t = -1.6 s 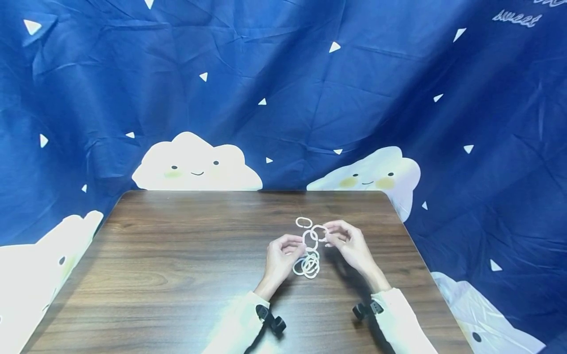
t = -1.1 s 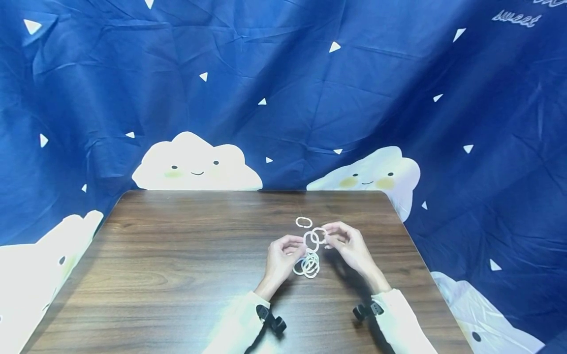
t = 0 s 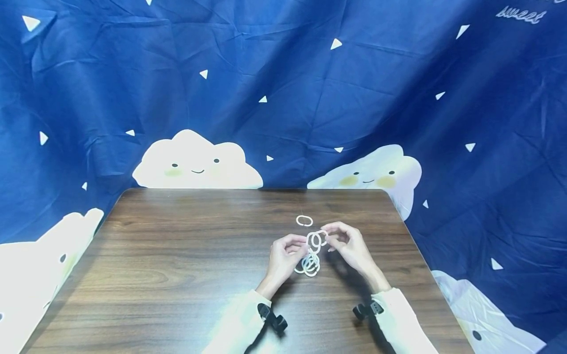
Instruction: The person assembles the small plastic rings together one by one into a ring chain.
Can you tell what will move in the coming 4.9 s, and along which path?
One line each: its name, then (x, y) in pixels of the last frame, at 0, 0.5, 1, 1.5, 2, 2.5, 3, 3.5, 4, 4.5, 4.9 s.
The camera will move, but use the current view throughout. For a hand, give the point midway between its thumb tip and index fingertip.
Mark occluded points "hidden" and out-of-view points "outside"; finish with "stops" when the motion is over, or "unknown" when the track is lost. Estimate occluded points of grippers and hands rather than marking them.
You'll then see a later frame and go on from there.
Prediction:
right hand: (330, 233) (334, 232) (336, 230) (333, 229) (330, 232) (328, 234) (326, 227) (329, 217) (329, 213) (326, 216) (321, 218)

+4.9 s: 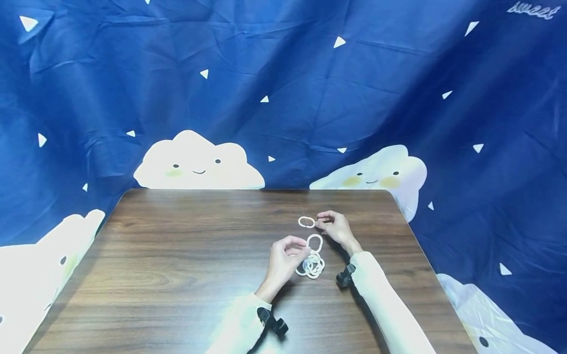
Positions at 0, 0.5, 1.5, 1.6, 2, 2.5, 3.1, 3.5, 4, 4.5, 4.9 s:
white plastic ring: (307, 222) (306, 221) (307, 224) (307, 225) (308, 225) (313, 229) (316, 227) (318, 226) (319, 227) (317, 235) (318, 237)
right hand: (324, 219) (318, 220) (316, 224) (317, 224) (320, 224) (325, 226) (329, 225) (332, 223) (333, 225) (330, 231) (331, 232)

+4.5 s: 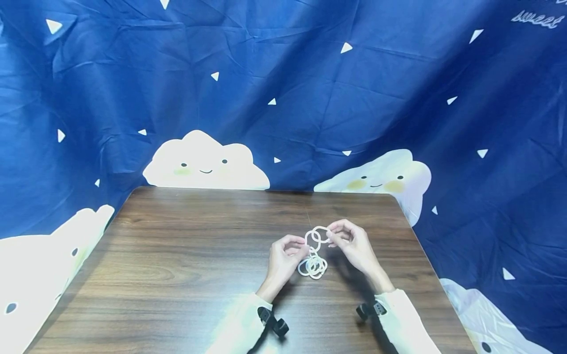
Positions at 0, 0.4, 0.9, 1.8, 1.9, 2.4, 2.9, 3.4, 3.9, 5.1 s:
white plastic ring chain: (314, 265) (314, 265) (314, 267) (314, 266) (314, 266) (314, 265) (316, 263) (318, 263) (321, 264) (321, 255)
white plastic ring: (313, 241) (314, 242) (316, 243) (315, 245) (315, 244) (325, 245) (333, 241) (341, 237) (354, 231) (367, 236)
white plastic ring: (322, 234) (322, 236) (323, 238) (324, 235) (325, 235) (330, 233) (338, 229) (349, 225) (363, 220) (381, 226)
left hand: (314, 245) (315, 245) (316, 246) (315, 247) (315, 247) (316, 247) (310, 261) (307, 263) (302, 264) (289, 258)
right hand: (334, 232) (335, 233) (334, 234) (337, 231) (338, 231) (343, 228) (353, 224) (363, 221) (379, 215) (395, 221)

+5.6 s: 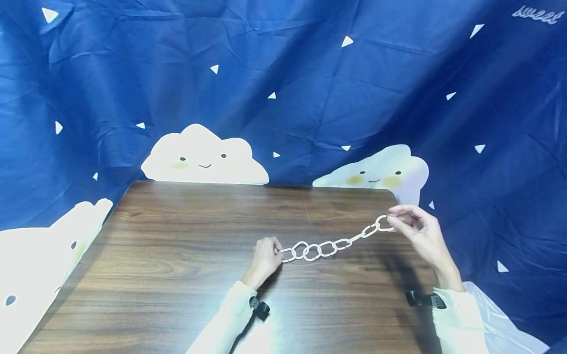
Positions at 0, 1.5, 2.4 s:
white plastic ring chain: (322, 250) (310, 251) (309, 251)
white plastic ring: (369, 231) (364, 251) (361, 255)
white plastic ring: (386, 223) (382, 248) (378, 257)
left hand: (286, 252) (269, 251) (270, 250)
right hand: (397, 217) (392, 242) (389, 254)

